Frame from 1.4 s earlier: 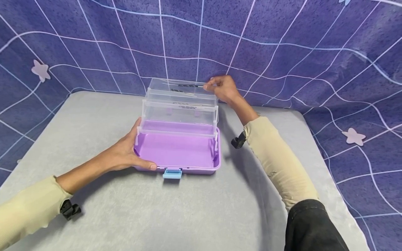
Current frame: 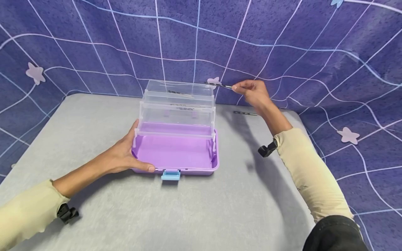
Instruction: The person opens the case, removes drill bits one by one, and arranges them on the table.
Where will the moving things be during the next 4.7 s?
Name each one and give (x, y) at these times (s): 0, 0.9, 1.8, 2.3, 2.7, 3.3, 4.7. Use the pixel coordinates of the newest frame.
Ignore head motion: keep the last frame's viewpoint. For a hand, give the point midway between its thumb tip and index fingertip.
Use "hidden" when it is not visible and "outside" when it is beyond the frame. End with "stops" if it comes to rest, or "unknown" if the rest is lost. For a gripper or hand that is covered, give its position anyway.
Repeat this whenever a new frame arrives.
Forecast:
long dark twist drill bit: (220, 85) (242, 102) (246, 116) stops
right hand: (229, 88) (246, 103) (253, 118) (252, 118) (252, 118) (253, 114) (221, 90)

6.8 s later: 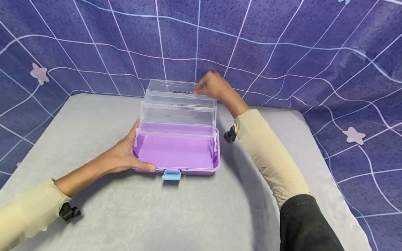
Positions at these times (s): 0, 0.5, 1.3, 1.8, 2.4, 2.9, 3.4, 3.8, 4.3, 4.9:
short dark twist drill bit: (184, 93) (187, 90) (194, 85) (205, 87) (220, 91) (232, 96) (239, 103) (243, 108) (247, 116) (247, 120)
right hand: (190, 92) (194, 90) (203, 88) (213, 91) (228, 94) (237, 98) (244, 105) (249, 110) (254, 119) (252, 121)

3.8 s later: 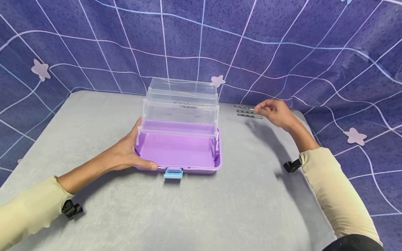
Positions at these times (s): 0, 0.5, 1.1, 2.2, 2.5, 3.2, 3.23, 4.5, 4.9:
short dark twist drill bit: (245, 107) (249, 116) (248, 120) stops
right hand: (251, 110) (255, 118) (254, 121) (253, 120) (252, 116) (228, 100) (227, 99) (193, 89) (193, 91)

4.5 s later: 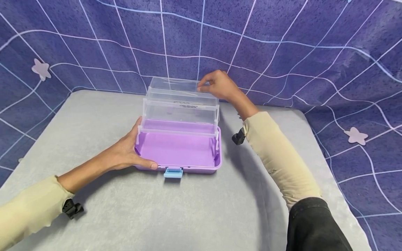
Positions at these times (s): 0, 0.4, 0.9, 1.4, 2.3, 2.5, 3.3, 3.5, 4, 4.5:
thin silver drill bit: (183, 90) (183, 90) (186, 87) (188, 86) (208, 85) (214, 87) (241, 96) (249, 98) (253, 114) (250, 124)
right hand: (193, 88) (193, 90) (193, 90) (196, 88) (217, 88) (223, 90) (250, 99) (258, 102) (261, 116) (258, 124)

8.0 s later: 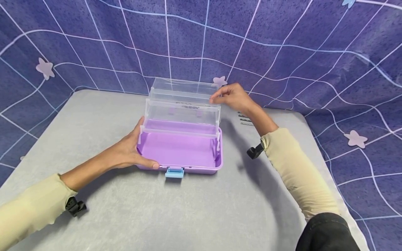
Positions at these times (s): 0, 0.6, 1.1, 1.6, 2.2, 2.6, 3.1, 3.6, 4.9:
thin silver twist drill bit: (188, 103) (188, 103) (192, 104) (194, 102) (190, 98) (191, 98) (193, 98) (196, 94) (235, 104)
right hand: (207, 100) (204, 104) (206, 104) (205, 104) (199, 100) (200, 101) (202, 101) (206, 98) (243, 107)

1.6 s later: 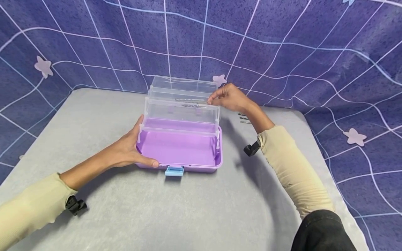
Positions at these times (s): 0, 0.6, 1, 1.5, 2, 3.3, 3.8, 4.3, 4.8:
thin silver twist drill bit: (193, 100) (190, 96) (190, 96) (192, 97) (196, 92) (235, 103) (244, 111) (250, 121) (252, 127)
right hand: (205, 103) (199, 99) (199, 99) (201, 100) (205, 96) (243, 105) (252, 115) (257, 124) (258, 128)

